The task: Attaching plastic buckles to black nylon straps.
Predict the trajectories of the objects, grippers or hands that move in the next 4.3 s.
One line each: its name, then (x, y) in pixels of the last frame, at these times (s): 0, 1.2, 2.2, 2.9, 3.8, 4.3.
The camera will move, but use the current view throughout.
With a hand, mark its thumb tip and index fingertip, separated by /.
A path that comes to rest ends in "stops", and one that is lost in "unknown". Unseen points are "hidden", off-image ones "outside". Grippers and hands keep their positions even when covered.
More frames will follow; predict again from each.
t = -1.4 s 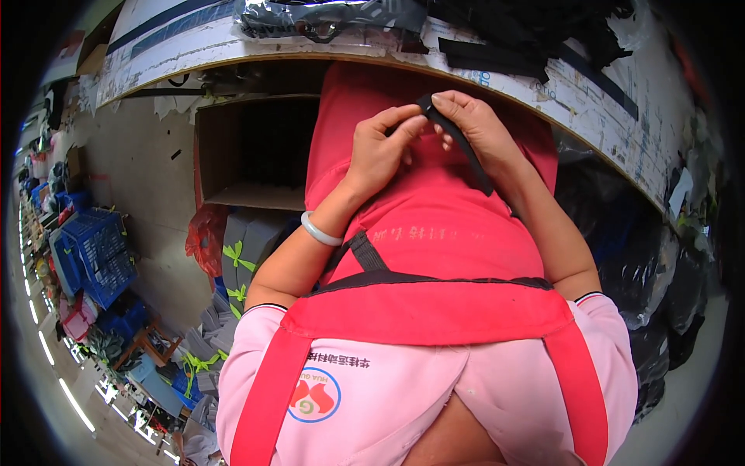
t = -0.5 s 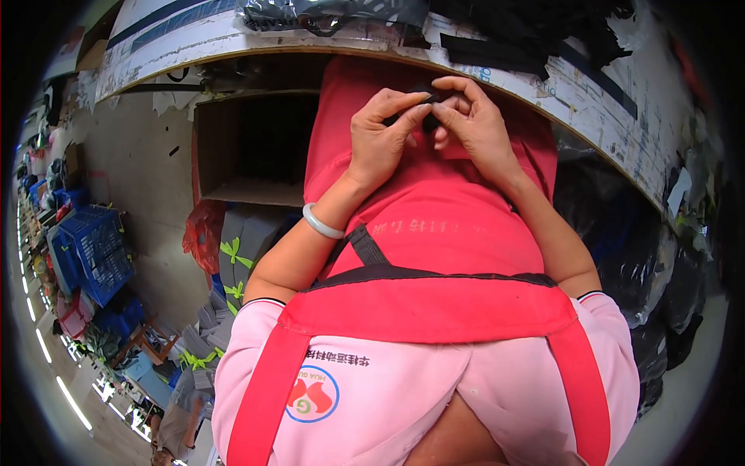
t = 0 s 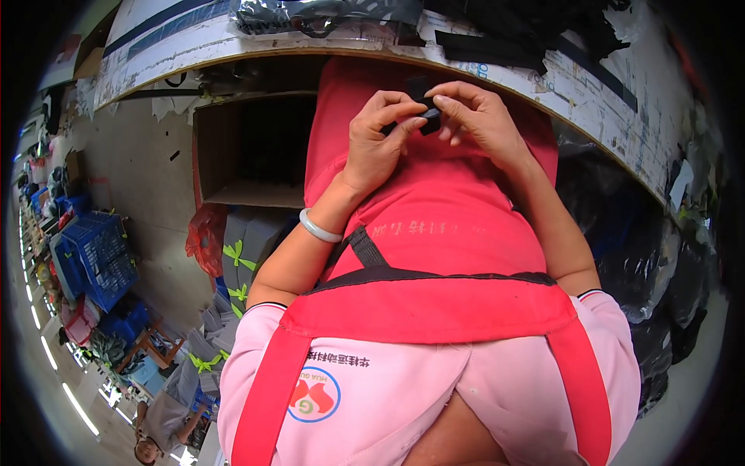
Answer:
black plastic buckle: hidden (413, 133) (401, 109) (410, 102) (417, 107) (411, 99)
left hand: (422, 125)/(422, 109) (407, 127)/(416, 113) (415, 113)/(413, 110) (410, 118)/(410, 112) (409, 122)/(412, 112) (401, 100)/(413, 103)
right hand: (442, 99)/(431, 98) (435, 73)/(430, 59) (426, 97)/(423, 95) (431, 103)/(430, 115) (428, 96)/(419, 102) (422, 107)/(417, 99)

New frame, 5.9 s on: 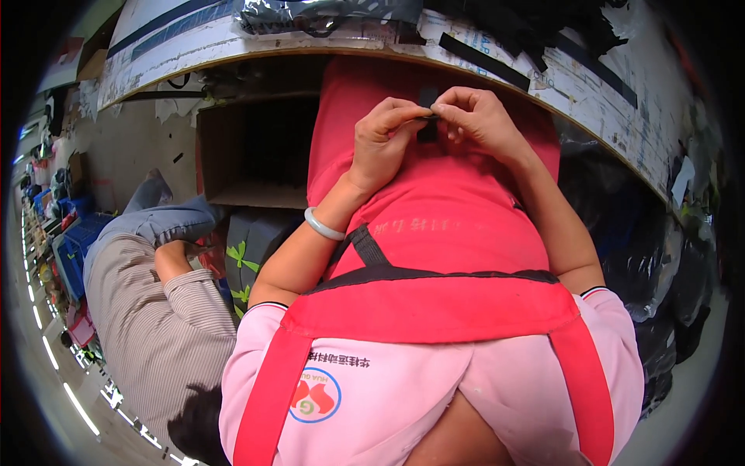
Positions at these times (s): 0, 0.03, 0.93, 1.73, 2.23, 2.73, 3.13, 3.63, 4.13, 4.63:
black nylon strap: (427, 116) (429, 113) (430, 102) (410, 103) hidden hidden hidden hidden hidden hidden
black plastic buckle: (431, 116) (431, 115) (429, 127) (414, 126) hidden hidden hidden hidden hidden hidden
handful of black plastic buckles: hidden hidden hidden hidden hidden hidden outside (358, 34) (403, 124) (410, 130)
black plastic buckle: hidden hidden hidden hidden hidden hidden hidden hidden (430, 84) (426, 100)
left hand: (418, 124)/(426, 113) (420, 125)/(428, 114) (419, 133)/(427, 122) (400, 131)/(407, 120) (287, 131)/(285, 120) outside outside (374, 9)/(371, 8) (402, 81)/(425, 102) (416, 94)/(422, 108)
right hand: (438, 104)/(436, 112) (438, 104)/(438, 111) (441, 78)/(433, 71) (408, 97)/(413, 109) (393, 127)/(385, 127) (403, 126)/(396, 125) (404, 123)/(397, 122) (422, 68)/(410, 67) (442, 74)/(435, 79) (459, 65)/(469, 41)

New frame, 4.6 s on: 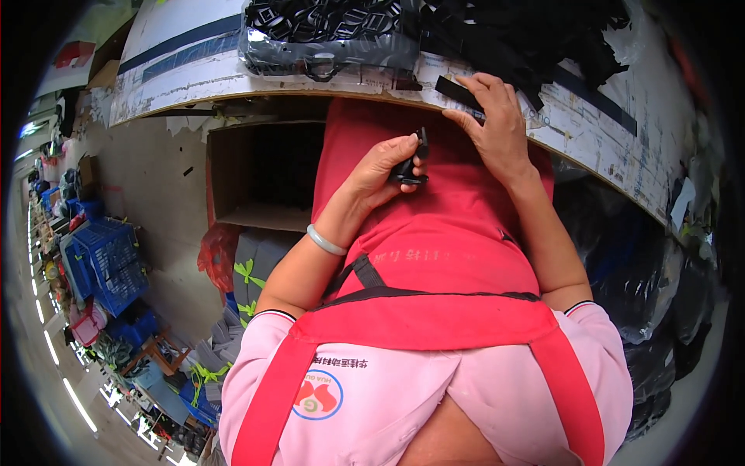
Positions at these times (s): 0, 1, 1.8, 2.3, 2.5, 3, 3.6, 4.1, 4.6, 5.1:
black nylon strap: (471, 100) (456, 175) (453, 167) (441, 175) (442, 179) (427, 158) (420, 168) (424, 172) (330, 138) hidden
handful of black plastic buckles: (406, 172) (395, 147) (402, 171) (405, 174) (404, 175) (405, 174) (397, 179) (401, 187) (406, 196) (393, 168)
black plastic buckle: (421, 142) (422, 134) (423, 141) (413, 137) (414, 141) (414, 138) (429, 166) (432, 173) (338, 152) hidden
left hand: (412, 137)/(418, 150) (415, 141)/(412, 138) (408, 140)/(415, 140) (404, 144)/(415, 149) (406, 145)/(415, 150) (412, 142)/(415, 140) (423, 174)/(426, 162) (426, 182)/(429, 172) (410, 163)/(424, 165) (390, 135)/(405, 138)
right hand: (454, 107)/(464, 82) (441, 141)/(439, 154) (438, 134)/(427, 134) (425, 152)/(422, 135) (424, 156)/(423, 143) (434, 155)/(437, 164) (434, 155)/(430, 162) (433, 150)/(433, 151) (358, 102)/(350, 70) (416, 179)/(414, 167)

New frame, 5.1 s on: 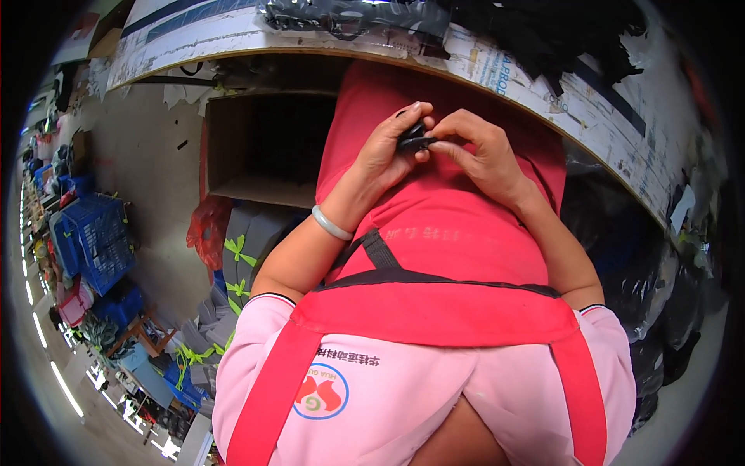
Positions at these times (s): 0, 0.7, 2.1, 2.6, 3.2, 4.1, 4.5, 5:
handful of black plastic buckles: (411, 137) (419, 160) (429, 136) (424, 124) (423, 127) (430, 114) (428, 119) (426, 135)
black nylon strap: hidden hidden (555, 12) (482, 168) (486, 163) (479, 117) (462, 130) (450, 129)
black plastic buckle: (424, 141) (447, 138) (455, 110) (455, 108) (459, 113) (453, 104) (456, 107) (458, 126)
left hand: (411, 104)/(426, 109) (439, 131)/(439, 144) (453, 115)/(455, 123) (451, 119)/(453, 115) (450, 131)/(448, 113) (454, 106)/(450, 115) (454, 114)/(449, 114) (449, 134)/(456, 127)
right hand: (438, 148)/(436, 136) (461, 135)/(452, 123) (556, 30)/(563, 22) (471, 124)/(470, 138) (470, 112)/(458, 113) (499, 106)/(491, 95) (462, 117)/(470, 126) (464, 120)/(453, 123)

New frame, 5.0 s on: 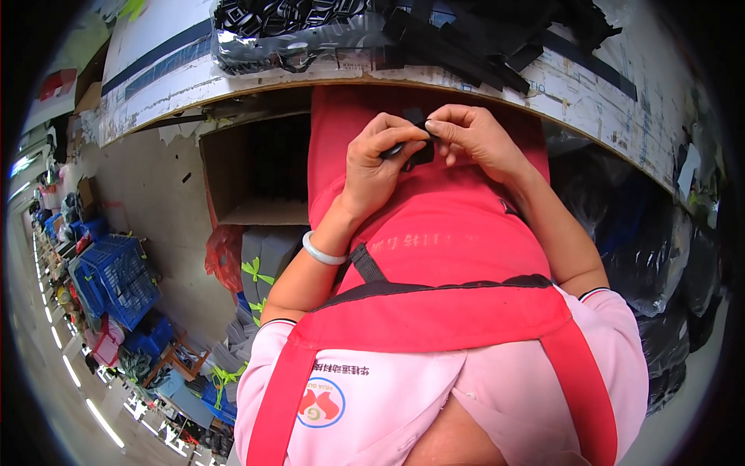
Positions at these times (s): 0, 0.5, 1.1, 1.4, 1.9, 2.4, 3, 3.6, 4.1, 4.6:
handful of black plastic buckles: (395, 150) (398, 158) (403, 179) (412, 181) (397, 174) (400, 164) (394, 152) (400, 154) (391, 146) (391, 148)
black nylon strap: hidden hidden hidden hidden hidden hidden hidden (478, 55) (478, 129) (454, 162)
black plastic buckle: hidden hidden (390, 151) (404, 149) (417, 124) (422, 139) (416, 138) (428, 153) (412, 128) (412, 119)
left hand: (418, 144)/(424, 135) (418, 147)/(421, 146) (418, 159)/(418, 139) (429, 162)/(431, 129) (407, 139)/(425, 129) (419, 140)/(422, 145) (415, 139)/(414, 140) (423, 153)/(417, 150) (413, 138)/(418, 134) (411, 135)/(415, 124)
right hand: (433, 124)/(424, 129) (430, 122)/(432, 120) (394, 140)/(392, 132) (413, 142)/(413, 137) (424, 114)/(425, 118) (450, 86)/(452, 84) (502, 29)/(505, 19) (475, 54)/(473, 42) (451, 76)/(443, 70) (425, 124)/(425, 134)

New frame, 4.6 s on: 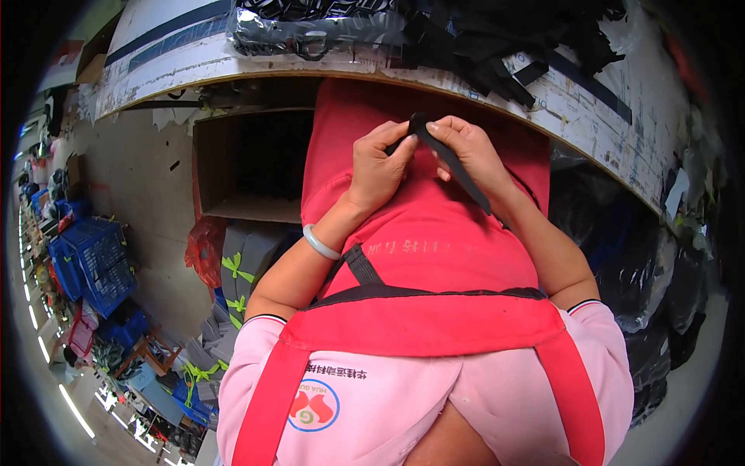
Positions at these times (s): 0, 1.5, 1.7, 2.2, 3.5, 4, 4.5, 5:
handful of black plastic buckles: (393, 148) (390, 144) (388, 143) hidden (384, 147) (384, 145) (391, 153) (386, 162)
black nylon strap: (455, 167) (451, 158) (450, 159) (451, 161) (426, 132) (416, 148) (420, 142) (404, 114)
black plastic buckle: (417, 121) (415, 120) (413, 119) (419, 128) (421, 130) (414, 139) (421, 152) (406, 123)
left hand: (414, 137)/(420, 126) (410, 134)/(414, 123) (410, 136)/(416, 128) (408, 142)/(413, 130) (412, 139)/(417, 131) (410, 136)/(415, 130) (406, 134)/(404, 114) (391, 123)/(405, 116)
right hand: (430, 126)/(429, 137) (432, 120)/(425, 128) (432, 123)/(424, 131) (433, 120)/(422, 123) (435, 124)/(424, 112) (420, 143)/(420, 144) (423, 135)/(424, 134) (412, 113)/(412, 107)

